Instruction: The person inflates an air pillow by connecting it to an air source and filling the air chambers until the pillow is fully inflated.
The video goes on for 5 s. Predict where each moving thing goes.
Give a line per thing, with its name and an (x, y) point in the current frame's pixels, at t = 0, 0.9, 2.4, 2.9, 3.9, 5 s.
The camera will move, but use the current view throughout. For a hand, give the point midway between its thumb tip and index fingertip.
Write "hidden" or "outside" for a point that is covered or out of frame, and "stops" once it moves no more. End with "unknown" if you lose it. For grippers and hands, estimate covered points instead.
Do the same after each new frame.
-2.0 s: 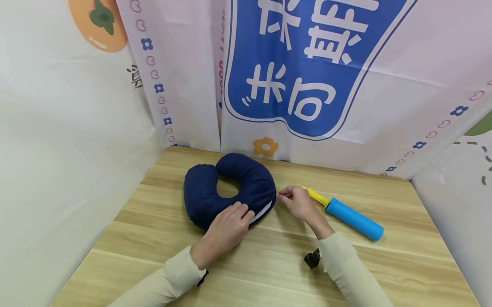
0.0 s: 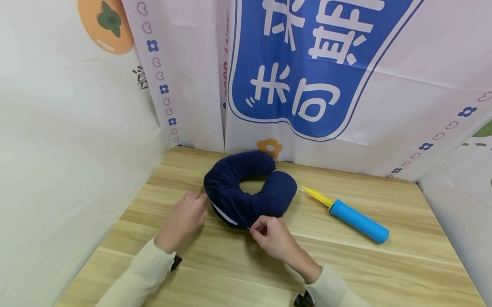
left hand: (201, 206) (244, 232) (223, 218) (220, 213) (214, 209) (196, 212)
right hand: (245, 231) (244, 234) (242, 217) (239, 212) (239, 213) (235, 208)

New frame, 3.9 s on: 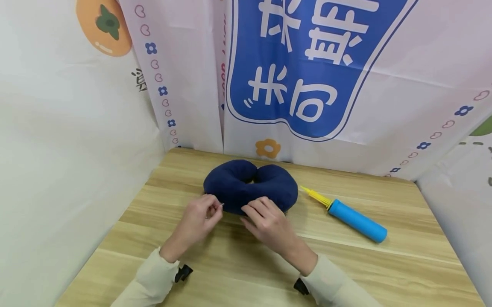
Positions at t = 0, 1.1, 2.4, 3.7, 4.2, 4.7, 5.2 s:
navy U-shaped neck pillow: (250, 188) (244, 190) (246, 198) (244, 208) (246, 207) (253, 208) (257, 211)
left hand: (213, 210) (194, 212) (198, 183) (186, 185) (197, 184) (202, 221) (196, 189)
right hand: (237, 213) (233, 209) (282, 209) (285, 201) (271, 224) (285, 192) (295, 210)

